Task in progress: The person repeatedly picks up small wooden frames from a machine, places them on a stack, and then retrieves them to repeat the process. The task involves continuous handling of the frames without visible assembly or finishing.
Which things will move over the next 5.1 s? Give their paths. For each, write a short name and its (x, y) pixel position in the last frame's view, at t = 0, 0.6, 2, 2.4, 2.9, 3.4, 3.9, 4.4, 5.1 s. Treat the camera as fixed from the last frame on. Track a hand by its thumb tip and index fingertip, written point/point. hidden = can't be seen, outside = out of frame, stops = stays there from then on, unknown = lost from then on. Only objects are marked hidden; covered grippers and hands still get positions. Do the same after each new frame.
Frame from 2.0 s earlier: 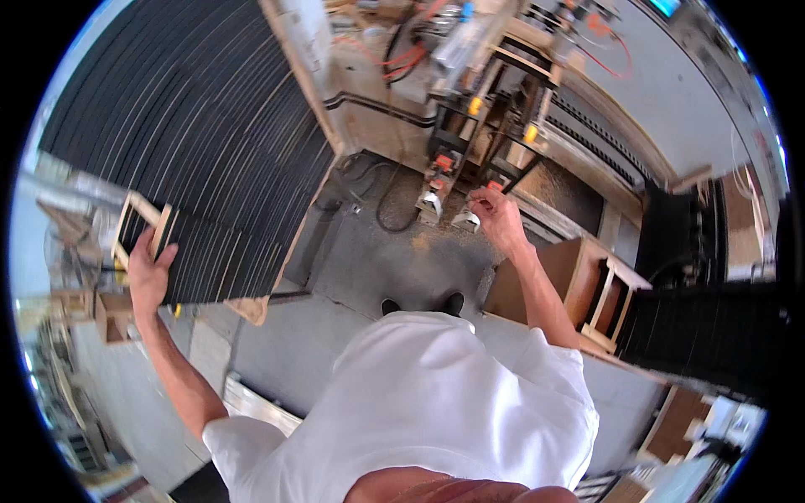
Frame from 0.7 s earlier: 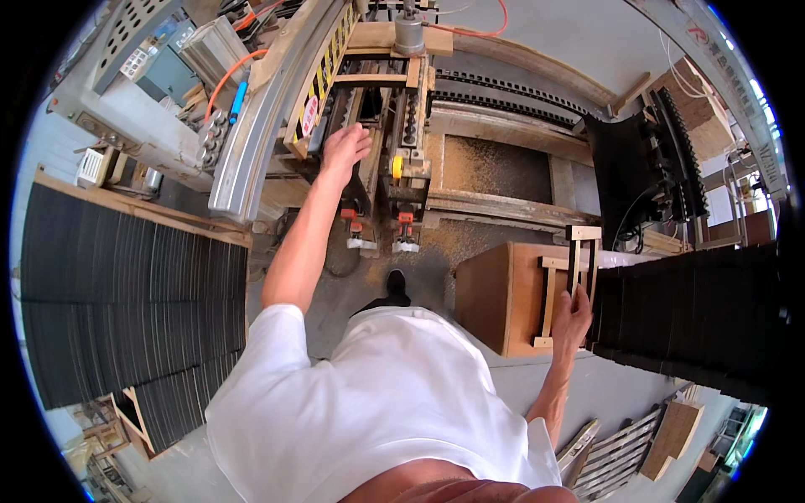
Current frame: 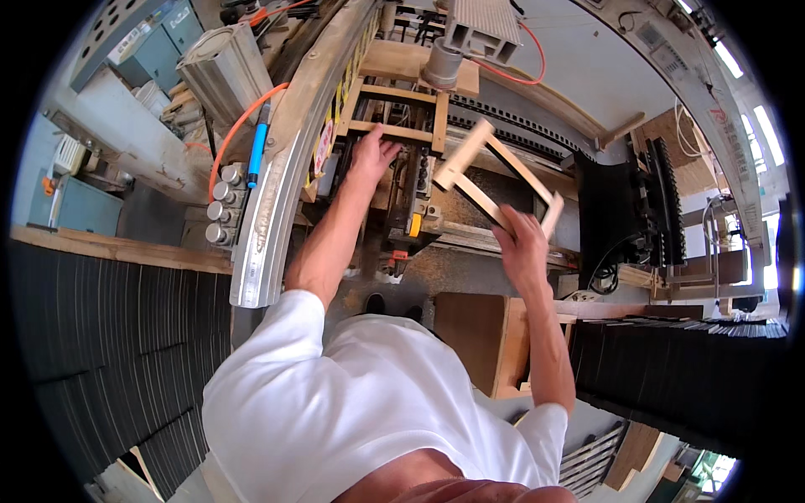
small wooden frame: (395, 116) (383, 141) (326, 298) (332, 308) (282, 342) (176, 489) (121, 430) (133, 472) (129, 469)
small wooden frame: (499, 184) (393, 133) (397, 96) (388, 98) (391, 93) (387, 99) (404, 108) stops
left hand: (380, 125)/(383, 126) (378, 166)/(379, 157) (314, 318)/(315, 307) (330, 322)/(327, 312) (284, 371)/(271, 358) outside (119, 454)/(120, 447) (163, 494)/(148, 498) (131, 468)/(115, 470)
right hand: (498, 230)/(505, 209) (403, 164)/(398, 147) (400, 125)/(403, 106) (401, 119)/(402, 100) (400, 114)/(403, 93) (388, 101)/(400, 86) (340, 268)/(338, 249) (493, 263)/(502, 250) (526, 334)/(541, 330)

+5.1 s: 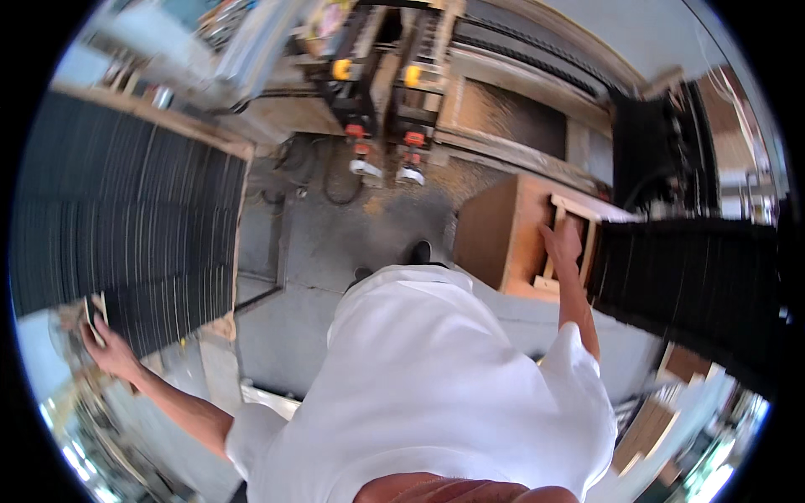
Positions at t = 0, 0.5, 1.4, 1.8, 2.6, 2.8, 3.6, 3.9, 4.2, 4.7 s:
small wooden frame: outside outside (394, 11) (397, 20) (367, 106) (361, 117) (288, 158) (183, 245) (113, 365) (101, 303)
small wooden frame: (569, 246) (585, 236) (461, 15) (402, 12) outside stops
left hand: (96, 316)/(83, 323) (339, 118)/(337, 109) (393, 31)/(398, 32) (392, 40)/(397, 34) (354, 149)/(356, 139) (349, 158)/(350, 149) (287, 195)/(278, 183) (192, 290)/(182, 276) (124, 405)/(120, 393) (96, 333)/(100, 333)
right hand: (545, 228)/(562, 227) (571, 238)/(582, 230) (452, 39)/(450, 24) (412, 37)/(401, 22) (402, 12)/outside (402, 13)/outside (408, 8)/outside (409, 4)/outside outside (368, 114)/(370, 100)

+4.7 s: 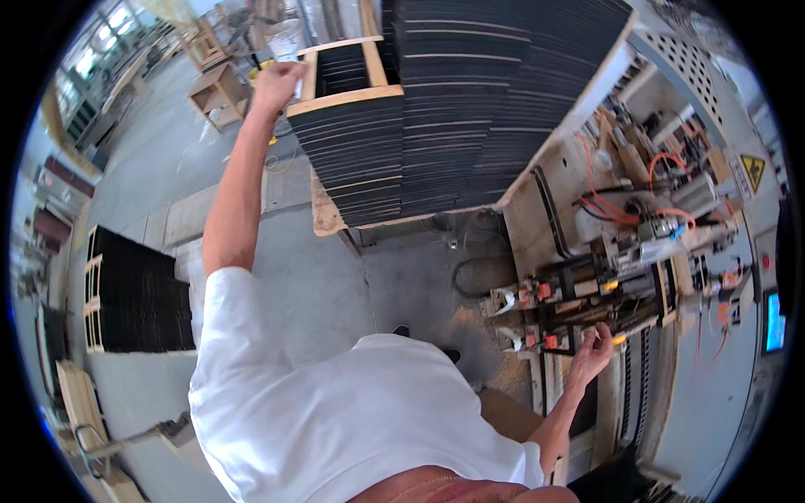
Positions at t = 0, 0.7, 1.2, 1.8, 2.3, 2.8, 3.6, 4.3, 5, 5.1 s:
small wooden frame: (664, 292) (664, 292) (664, 292) (664, 292) (659, 287) (657, 295) (599, 326) (585, 326) (567, 324) (564, 320)
small wooden frame: hidden (526, 487) (598, 465) (606, 451) (664, 365) (656, 298) (661, 281) stops
left hand: (302, 66)/(298, 70) (499, 311)/(501, 309) (559, 342)/(559, 340) (641, 291)/(632, 291) (648, 283)/(642, 285) (636, 301)/(639, 300) (566, 330)/(571, 323) (555, 330)/(556, 323) (545, 322)/(545, 318) (544, 319)/(545, 315)
right hand: (593, 328)/(600, 322) (520, 475)/(525, 479) (594, 466)/(601, 467) (601, 456)/(608, 454) (648, 382)/(656, 374) (643, 315)/(650, 305) (649, 291)/(656, 283) (646, 279)/(653, 272) (648, 299)/(657, 286) (648, 299)/(661, 287)

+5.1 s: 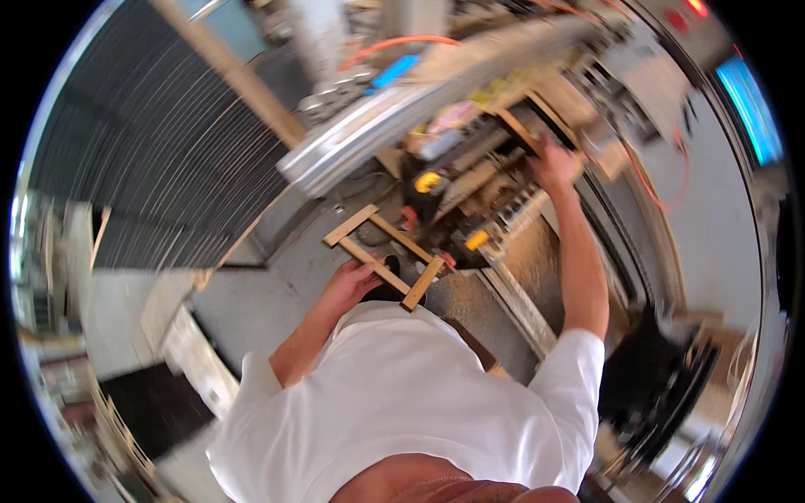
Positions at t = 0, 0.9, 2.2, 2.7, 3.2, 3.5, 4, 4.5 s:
small wooden frame: (384, 257) (103, 271) (88, 218) (88, 224) (89, 231) stops
small wooden frame: (537, 126) (541, 128) (540, 149) (540, 149) (540, 149) (540, 149) (521, 135) (500, 145)
small wooden frame: hidden hidden hidden hidden hidden (655, 371) (559, 203) (520, 149)
left hand: (370, 264)/(377, 256) (97, 301)/(97, 285) (99, 205)/(92, 187) (379, 329)/(395, 317) (466, 252)/(470, 244) (513, 153)/(510, 156) (507, 151)/(511, 153) (486, 174)/(493, 170)
right hand: (532, 160)/(543, 136) (545, 139)/(560, 124) (645, 460)/(668, 461) unknown

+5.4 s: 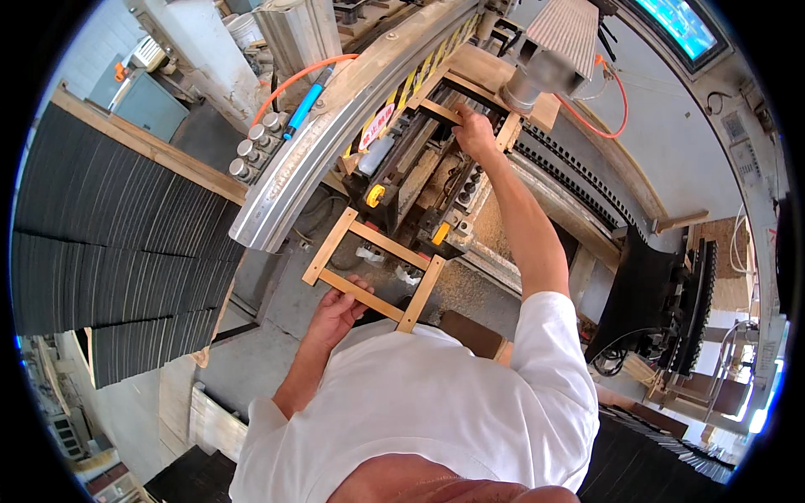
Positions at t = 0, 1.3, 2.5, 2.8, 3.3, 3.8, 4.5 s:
small wooden frame: (374, 269) (208, 354) (81, 355) stops
left hand: (350, 293)/(357, 278) (218, 363)/(210, 343) (102, 374)/(105, 363) (283, 321)/(289, 315) (403, 325)/(408, 320) (428, 253)/(431, 251) (453, 118)/(456, 124)
right hand: (456, 128)/(456, 107) (459, 123)/(467, 98) (458, 262)/(474, 235) (743, 385)/(763, 375) unknown

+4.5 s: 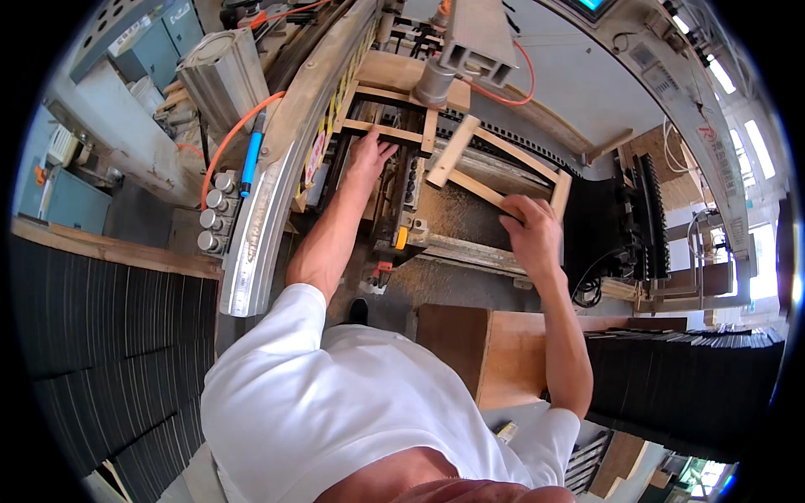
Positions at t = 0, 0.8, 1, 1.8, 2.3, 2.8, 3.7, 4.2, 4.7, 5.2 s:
small wooden frame: (389, 116) (375, 177) (363, 226) (341, 293) (317, 318) (209, 448) (99, 463) (106, 491) (106, 487) (111, 495)
small wooden frame: (499, 176) (393, 125) (389, 114) (380, 111) (385, 110) (379, 112) (373, 149) stops
left hand: (376, 126)/(378, 130) (366, 193)/(372, 186) (351, 252)/(354, 238) (328, 325)/(327, 310) (312, 344)/(310, 331) (232, 478)/(210, 456) unknown
right hand: (508, 220)/(509, 204) (404, 155)/(404, 145) (400, 139)/(401, 130) (386, 139)/(390, 128) (392, 136)/(395, 125) (389, 125)/(401, 114) (286, 330)/(282, 322) (330, 319)/(330, 308) (353, 310)/(352, 300) (368, 320)/(366, 311)

